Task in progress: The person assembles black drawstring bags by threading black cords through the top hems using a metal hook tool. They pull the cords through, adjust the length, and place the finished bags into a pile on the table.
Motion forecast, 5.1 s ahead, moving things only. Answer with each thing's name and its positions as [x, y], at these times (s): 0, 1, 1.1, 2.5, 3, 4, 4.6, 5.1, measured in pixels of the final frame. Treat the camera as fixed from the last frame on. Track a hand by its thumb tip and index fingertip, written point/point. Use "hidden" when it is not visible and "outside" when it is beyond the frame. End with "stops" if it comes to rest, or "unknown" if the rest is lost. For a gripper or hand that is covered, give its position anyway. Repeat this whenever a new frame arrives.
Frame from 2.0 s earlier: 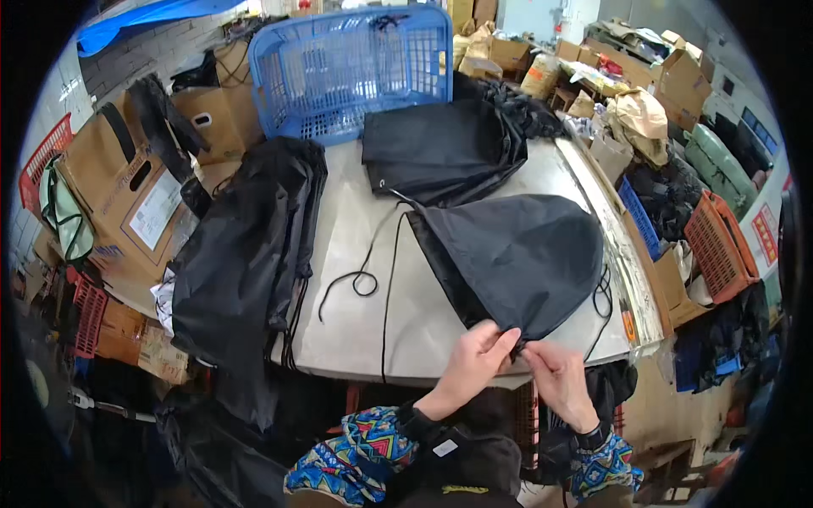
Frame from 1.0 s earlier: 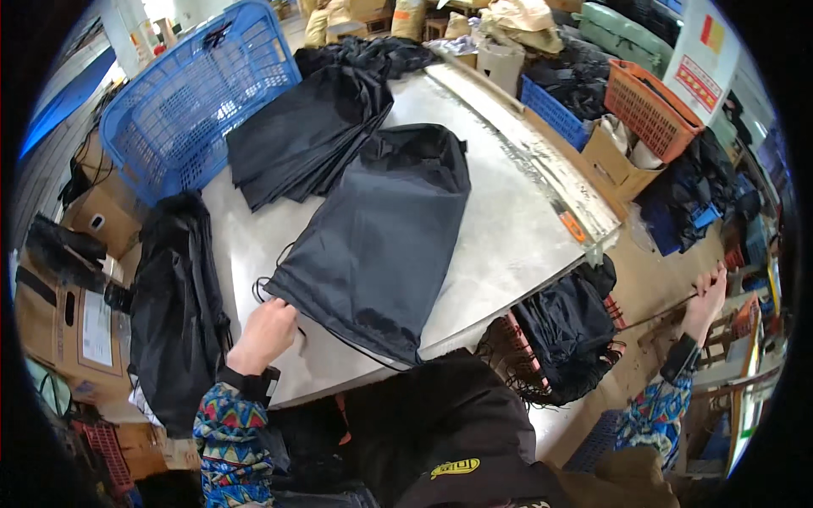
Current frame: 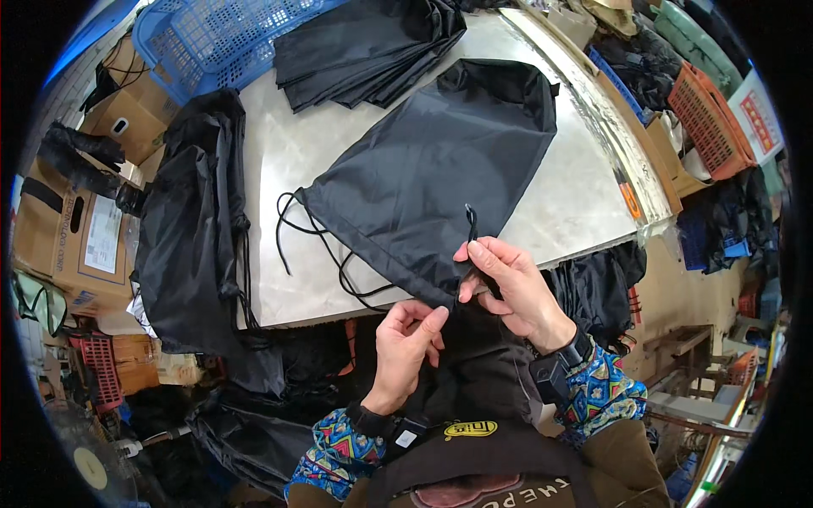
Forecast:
black drawstring bag: [438, 178] [448, 166] [447, 165] [419, 143] [483, 123] [453, 124] [184, 205] [180, 213]
metal hook tool: [473, 237] [571, 333] [570, 332] [522, 298] [472, 287] [769, 321] hidden hidden
black cord: [343, 267] [351, 252] [350, 252] [344, 248] [353, 201] [566, 270] [320, 255] [257, 276]
left hand: [441, 313]/[441, 311] [436, 284]/[432, 290] [436, 284]/[432, 289] [398, 219]/[420, 252] [453, 239]/[451, 225] [459, 220]/[460, 200] [133, 296]/[139, 277] [186, 202]/[176, 178]
right hand: [477, 244]/[461, 260] [491, 327]/[479, 290] [489, 327]/[478, 289] [548, 317]/[545, 307] [488, 290]/[492, 279] [770, 313]/[755, 283] [705, 217]/[706, 203] [638, 159]/[633, 148]

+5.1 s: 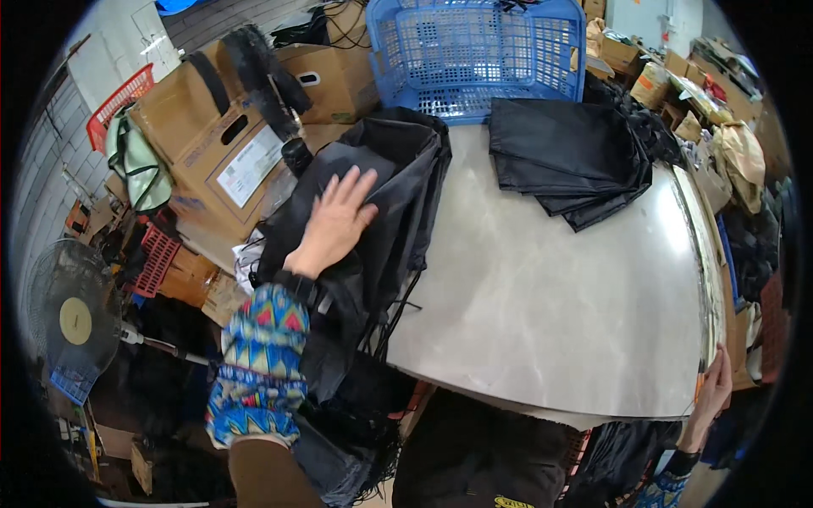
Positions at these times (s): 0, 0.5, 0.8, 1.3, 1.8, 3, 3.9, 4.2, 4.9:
black drawstring bag: [362, 216] [372, 212] [360, 209] [306, 230] [371, 216] [360, 182] [370, 211] stops
left hand: [366, 207]/[368, 178] [371, 210]/[371, 184] [381, 185]/[381, 173] [232, 172]/[236, 170] [389, 252]/[373, 228] [404, 171]/[398, 152] [488, 356]/[525, 341] [589, 415]/[616, 401] [622, 404]/[656, 383]
right hand: [719, 356]/[720, 345] [716, 382]/[718, 372] [710, 385]/[711, 377] unknown

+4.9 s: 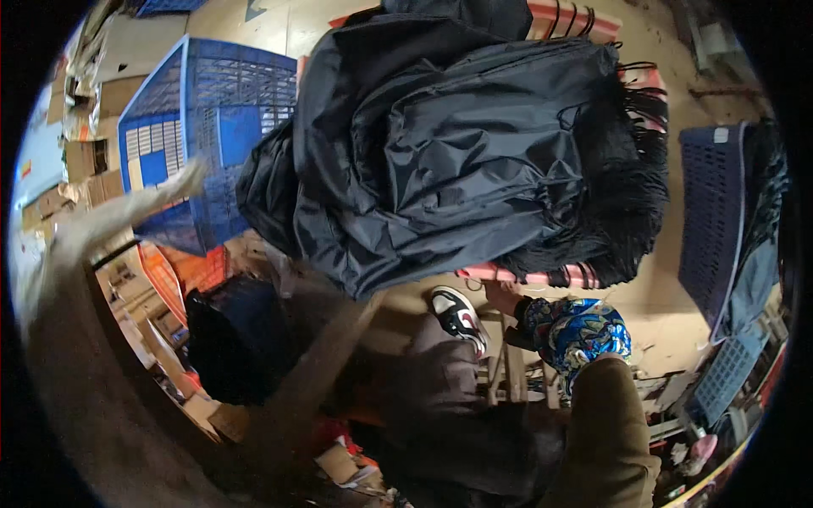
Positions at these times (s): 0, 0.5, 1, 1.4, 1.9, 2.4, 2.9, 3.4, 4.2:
right hand: [484, 298]/[490, 296] [464, 282]/[470, 281] [477, 341]/[482, 340] outside unknown

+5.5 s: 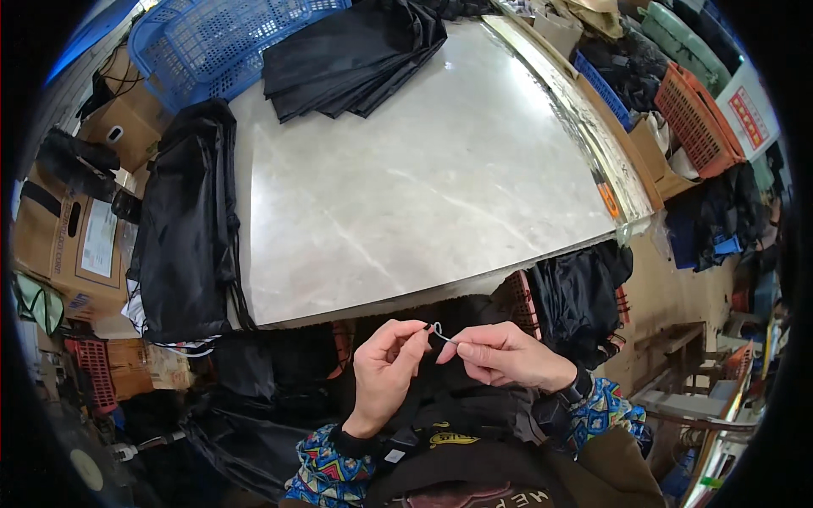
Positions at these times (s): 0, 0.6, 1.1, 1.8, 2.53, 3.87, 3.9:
black drawstring bag: [346, 51] [346, 51] [346, 51] [351, 54] [410, 175] [421, 177] [420, 178]
metal hook tool: [451, 340] [448, 341] [440, 364] [579, 246] [534, 291] [451, 295] [450, 296]
black cord: [428, 330] [431, 331] [424, 333] [583, 238] [538, 274] [444, 292] [443, 292]
left hand: [423, 334]/[428, 325] [425, 337]/[431, 325] [421, 306]/[427, 303] [305, 82]/[306, 75] [444, 267]/[444, 246] [405, 305]/[422, 315] [409, 305]/[424, 313]
right hand: [462, 346]/[443, 358] [458, 340]/[447, 364] [459, 373]/[459, 379] [586, 250]/[579, 252] [542, 301]/[538, 290] [448, 311]/[448, 307] [447, 312]/[447, 309]

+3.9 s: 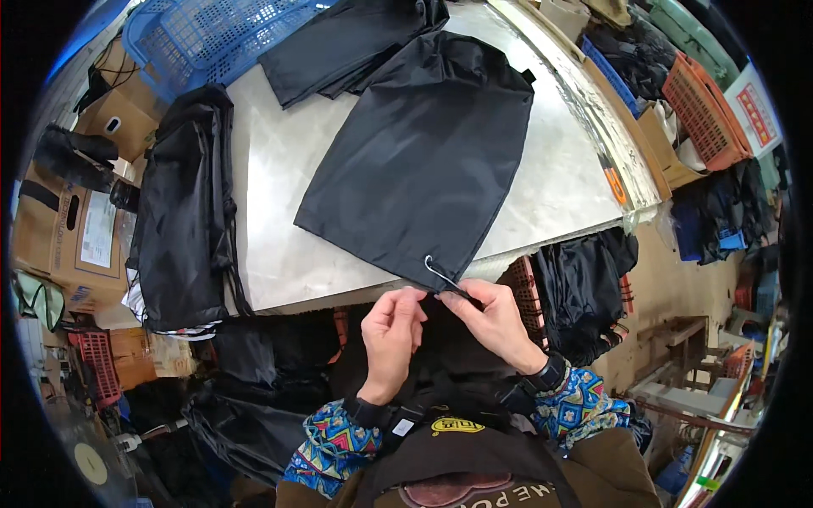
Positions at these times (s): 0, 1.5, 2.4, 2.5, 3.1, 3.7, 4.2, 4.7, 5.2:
black drawstring bag: [420, 159] [413, 165] [434, 157] [438, 147] [472, 141] [453, 125] [454, 125] [458, 130] [444, 145]
metal hook tool: [450, 281] [450, 304] [476, 302] [477, 299] [618, 250] [502, 237] [406, 252] [456, 290] [451, 291]
black cord: [442, 277] hidden [308, 157] [307, 140] [418, 273] [347, 260] [309, 256] [331, 276] [329, 279]
left hand: [407, 290]/[423, 299] [430, 284]/[436, 292] [454, 273]/[456, 286] [452, 270]/[454, 275] [369, 254]/[371, 252] [441, 271]/[441, 257] [373, 263]/[378, 259] [416, 250]/[417, 257] [435, 267]/[434, 262]
right hand: [446, 298]/[447, 294] [455, 315]/[452, 306] [491, 308]/[487, 305] [485, 307]/[481, 304] [696, 240]/[676, 226] [494, 242]/[481, 251] [400, 266]/[407, 263] [470, 306]/[463, 291] [459, 304]/[466, 308]

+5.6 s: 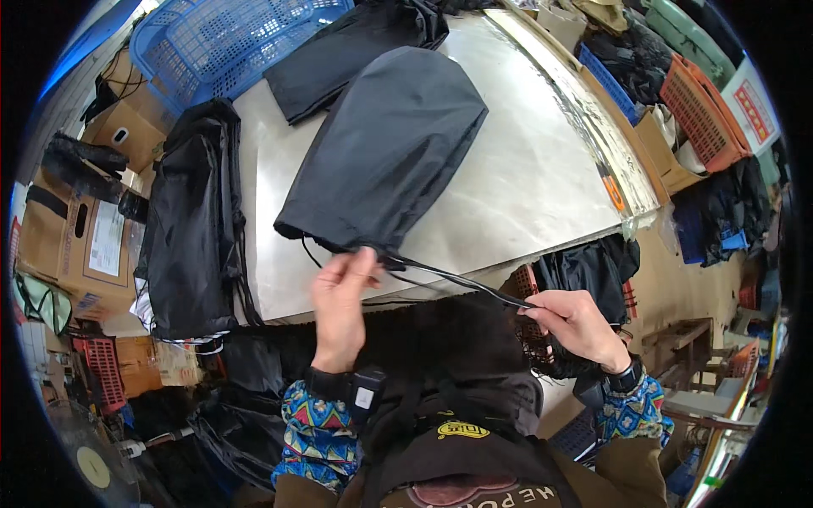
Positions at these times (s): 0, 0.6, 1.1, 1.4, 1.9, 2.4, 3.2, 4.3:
black drawstring bag: [381, 152] [402, 172] [433, 168] [527, 154] [577, 190] [535, 191] [504, 166] [435, 154]
metal hook tool: [470, 283] [496, 314] [464, 296] [465, 96] [765, 302] [755, 284] [630, 197] [574, 188]
black cord: [313, 257] [326, 292] [344, 231] [440, 195] [778, 306] hidden [636, 247] [538, 197]
left hand: [382, 256]/[391, 267] [439, 279]/[444, 300] [420, 257]/[431, 269] [487, 277]/[476, 281] [414, 258]/[414, 241] [350, 235]/[354, 217] [353, 174]/[365, 171] [321, 233]/[272, 219]
right hand: [525, 316]/[520, 308] [518, 329]/[513, 327] [484, 312]/[482, 322] [516, 236]/[517, 219] unknown

